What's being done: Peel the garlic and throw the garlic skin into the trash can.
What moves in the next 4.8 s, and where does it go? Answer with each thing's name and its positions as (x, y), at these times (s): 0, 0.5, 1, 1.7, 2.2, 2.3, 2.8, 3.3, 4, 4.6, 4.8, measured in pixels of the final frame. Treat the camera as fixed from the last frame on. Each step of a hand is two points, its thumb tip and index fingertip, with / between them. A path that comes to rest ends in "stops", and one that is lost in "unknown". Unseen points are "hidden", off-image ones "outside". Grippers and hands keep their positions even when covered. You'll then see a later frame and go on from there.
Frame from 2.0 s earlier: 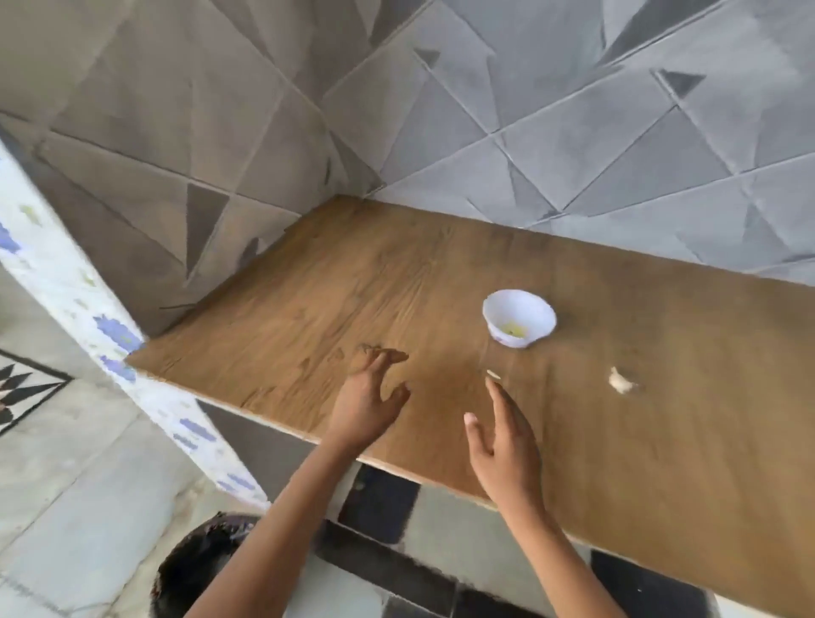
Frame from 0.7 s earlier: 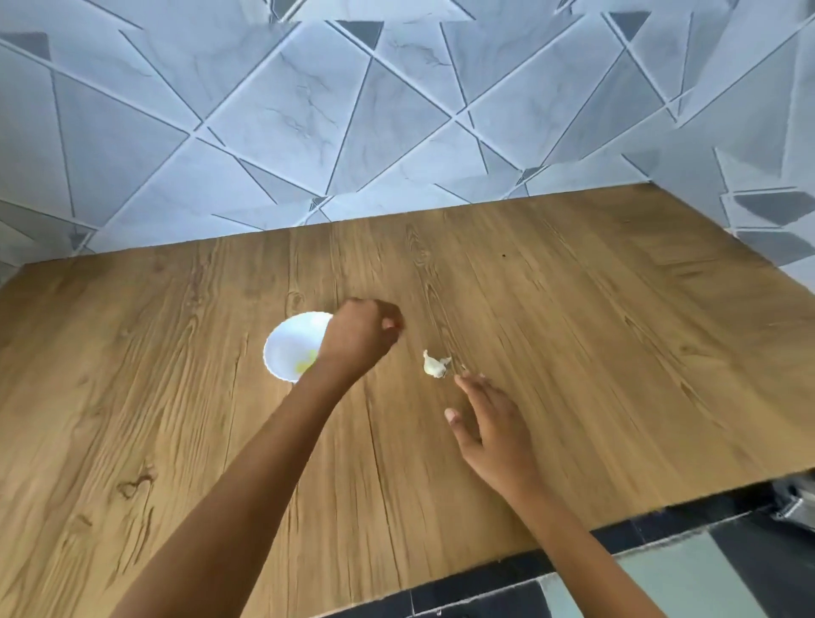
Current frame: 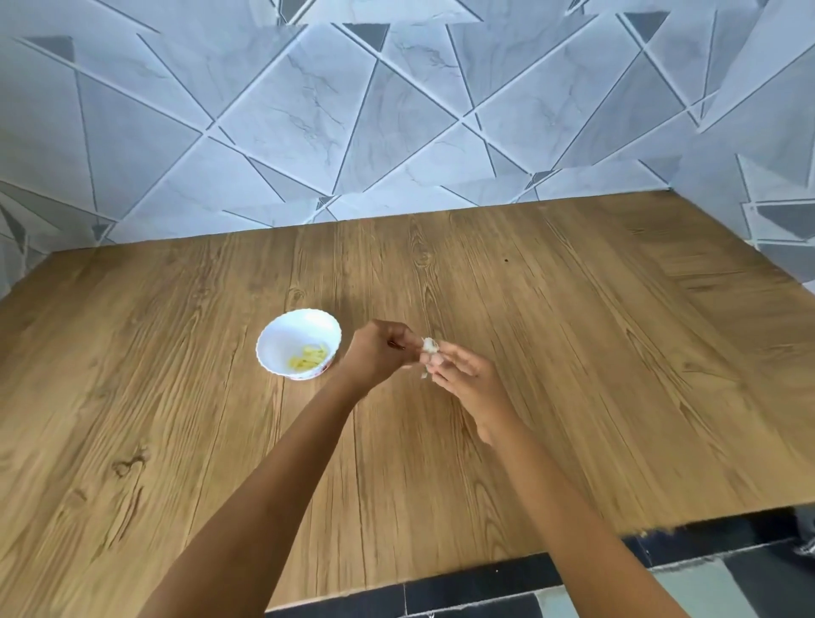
partial white garlic bulb: (429, 347) (428, 364) (441, 354) (427, 366) stops
small garlic clove: hidden hidden (408, 350) (403, 366) (368, 452) (363, 460) (361, 491) (362, 472) (365, 445) stops
left hand: (424, 357)/(420, 350) (424, 365)/(422, 365) (408, 355)/(413, 354) (396, 371)/(404, 368) (363, 455)/(369, 450) (359, 465)/(366, 461) (350, 485)/(355, 487) (351, 496)/(355, 493) (359, 443)/(358, 445) stops
right hand: (432, 359)/(428, 344) (432, 360)/(426, 353) (446, 346)/(435, 352) (438, 370)/(432, 356) (401, 462)/(400, 429) (400, 471)/(401, 439) (386, 485)/(399, 436) (389, 485)/(400, 446) (366, 443)/(365, 449) (372, 440)/(370, 449) (368, 447)/(361, 457)

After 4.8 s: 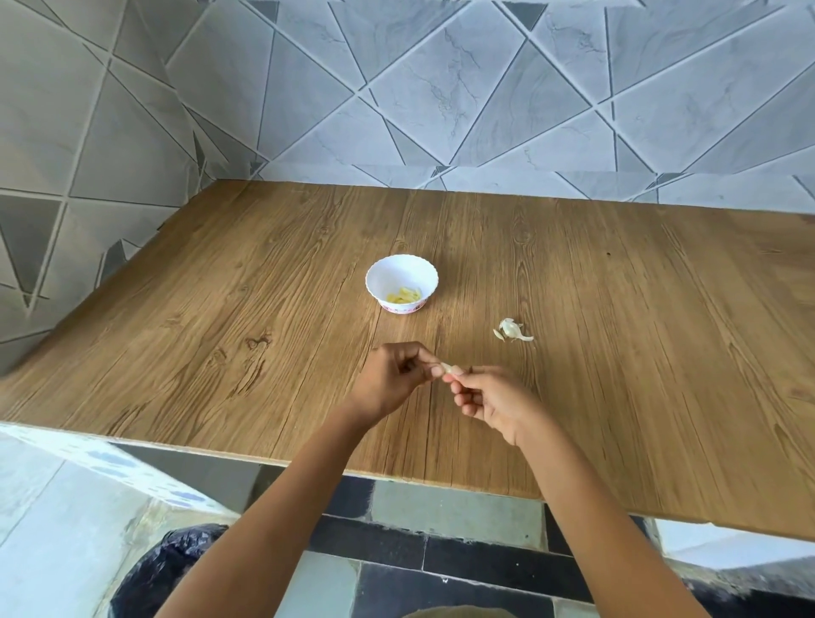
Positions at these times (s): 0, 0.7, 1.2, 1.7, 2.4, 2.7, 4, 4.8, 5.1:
small garlic clove: (448, 368) (440, 374) (439, 378) (435, 382) (435, 374) (422, 372) (433, 371) (442, 367) (447, 375)
left hand: (443, 370)/(441, 370) (433, 371)/(430, 381) (433, 378)/(434, 383) (427, 385)/(423, 384) (427, 376)/(426, 373) (417, 375)/(416, 370) (425, 369)/(428, 376) (433, 375)/(428, 365) (438, 380)/(445, 372)
right hand: (447, 375)/(440, 381) (447, 375)/(441, 372) (453, 374)/(442, 382) (440, 391)/(437, 379) (444, 370)/(439, 376) (440, 394)/(452, 397) (437, 375)/(432, 375) (453, 372)/(448, 372) (448, 376)/(447, 373)

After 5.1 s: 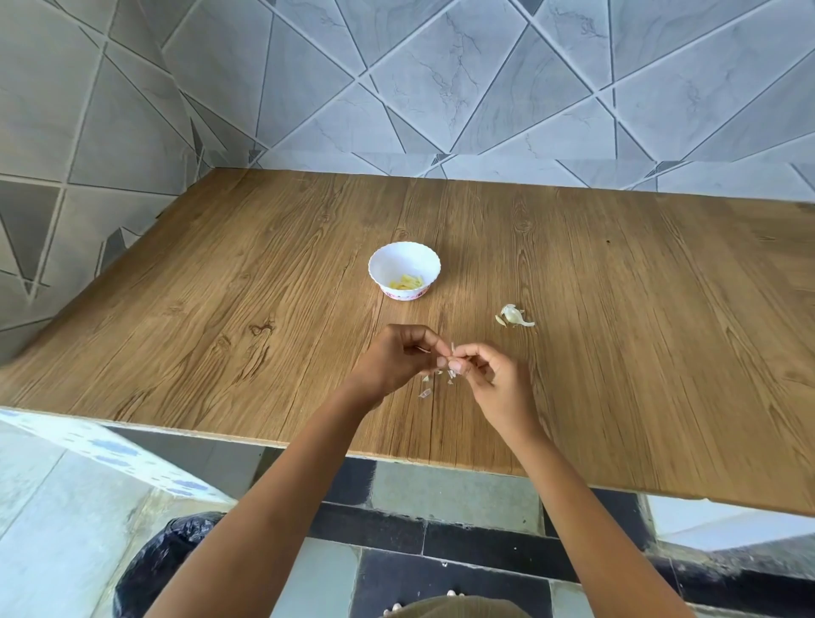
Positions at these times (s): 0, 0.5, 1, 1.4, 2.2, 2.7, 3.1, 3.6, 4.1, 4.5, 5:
small garlic clove: (452, 358) (447, 352) (448, 355) (441, 354) (417, 348) (393, 337) (376, 329) stops
papery garlic skin pieces: (437, 381) (437, 381) (437, 381) (437, 381) (437, 381) (437, 381) (437, 381) (423, 383) (420, 373) (396, 374) (379, 370)
left hand: (443, 363)/(449, 355) (438, 355)/(447, 347) (433, 351)/(445, 351) (425, 350)/(435, 352) (408, 354)/(410, 349) (364, 334)/(373, 331) (389, 359)/(394, 358) (386, 359)/(390, 356) (393, 351)/(401, 351) (402, 347)/(415, 351) (387, 347)/(398, 346)
right hand: (452, 359)/(451, 356) (460, 355)/(451, 348) (459, 351)/(449, 365) (440, 363)/(442, 352) (441, 378)/(446, 366) (441, 391)/(459, 370) (454, 386)/(473, 354) (413, 396)/(418, 369) (431, 373)/(420, 380) (411, 361)/(396, 360) (447, 353)/(432, 339)

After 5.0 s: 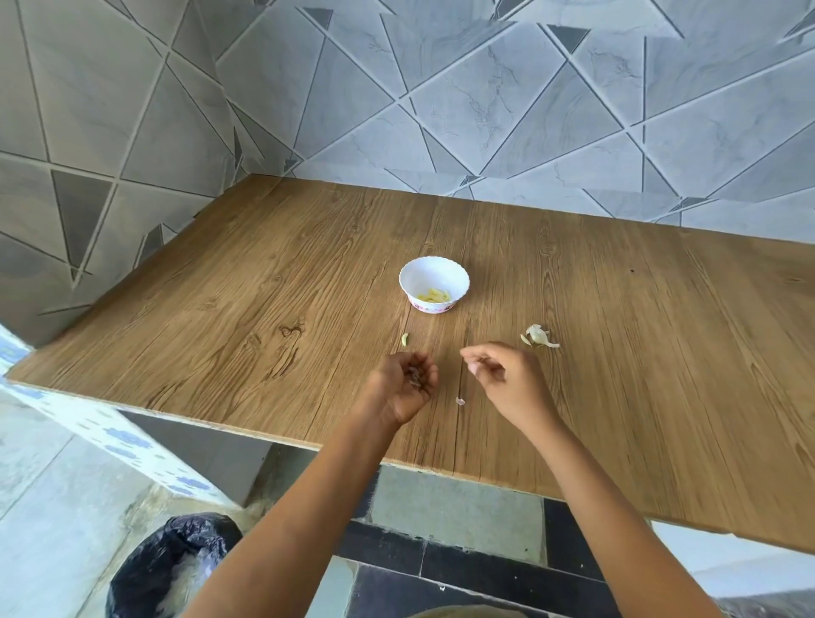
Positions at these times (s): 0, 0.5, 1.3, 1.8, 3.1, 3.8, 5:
papery garlic skin pieces: (415, 377) (411, 384) (407, 380) (420, 380) (197, 474) outside hidden
left hand: (417, 357)/(429, 357) (414, 363)/(429, 363) (410, 363)/(428, 361) (427, 364)/(443, 362) (201, 446)/(210, 432) outside (131, 596)/(144, 579)
right hand: (475, 367)/(462, 352) (457, 389)/(457, 395) (452, 399)/(452, 395) (446, 371)/(436, 370) (267, 429)/(252, 391) (65, 535)/(58, 514) (144, 576)/(153, 569)

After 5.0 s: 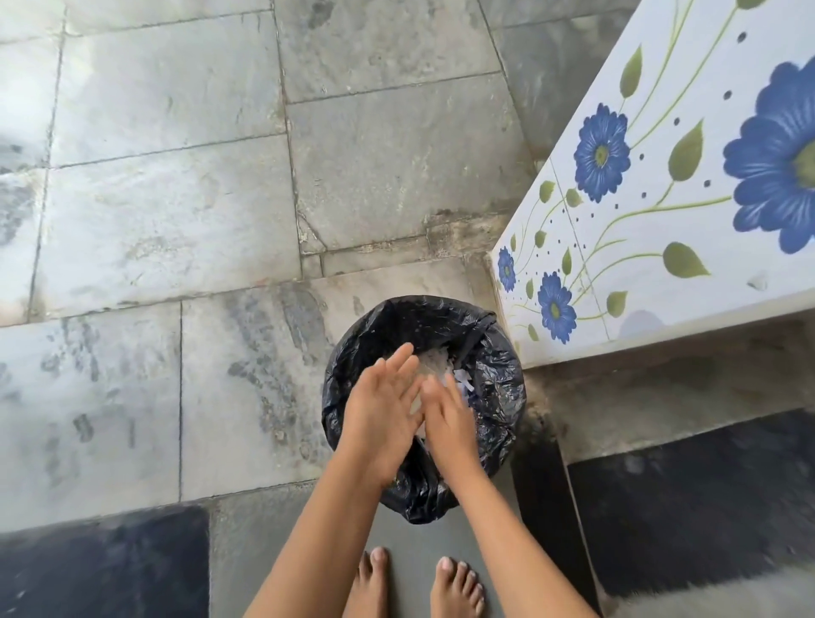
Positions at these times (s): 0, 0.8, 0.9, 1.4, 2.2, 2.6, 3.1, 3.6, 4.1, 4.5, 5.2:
left hand: (390, 369)/(413, 358) (447, 490)/(418, 328) unknown
right hand: (422, 374)/(427, 358) (680, 578)/(703, 396) unknown

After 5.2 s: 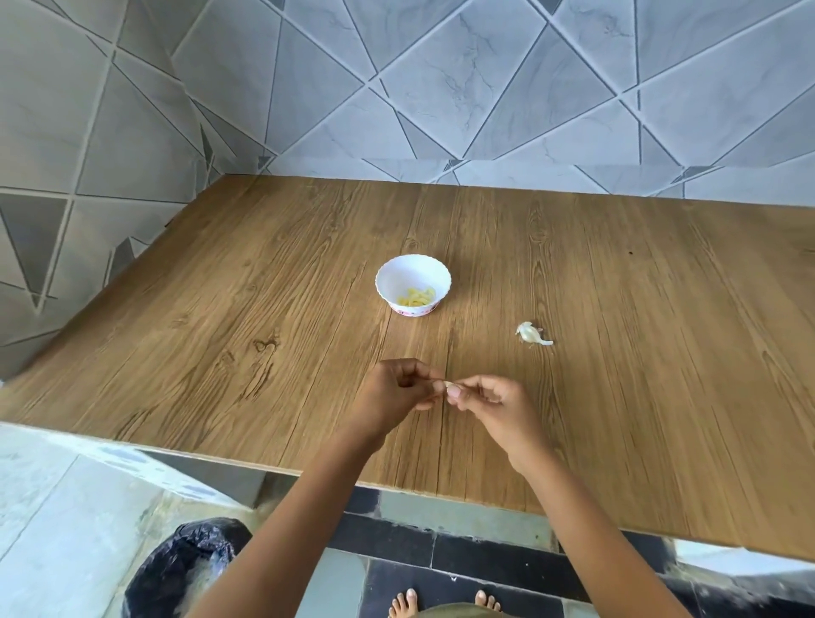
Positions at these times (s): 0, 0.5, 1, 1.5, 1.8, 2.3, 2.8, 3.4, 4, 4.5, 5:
small garlic clove: (447, 385) (442, 390) (439, 381) (440, 389) (445, 383) (448, 380) (452, 382) (450, 383) (429, 374) (374, 347) hidden
left hand: (442, 386)/(444, 383) (435, 389)/(438, 395) (429, 379)/(429, 378) (428, 391)/(433, 395) (438, 381)/(444, 386) (441, 377)/(447, 384) (423, 383)/(432, 390) (446, 384)/(450, 384) (421, 380)/(425, 372) (363, 350)/(371, 345) (382, 368)/(394, 363)
right hand: (447, 391)/(445, 389) (443, 395)/(442, 400) (448, 393)/(448, 394) (442, 394)/(438, 393) (442, 393)/(440, 394) (447, 383)/(443, 386) (456, 387)/(454, 387) (452, 388)/(450, 382) (456, 392)/(459, 369) (456, 399)/(465, 379) (446, 417)/(427, 384)

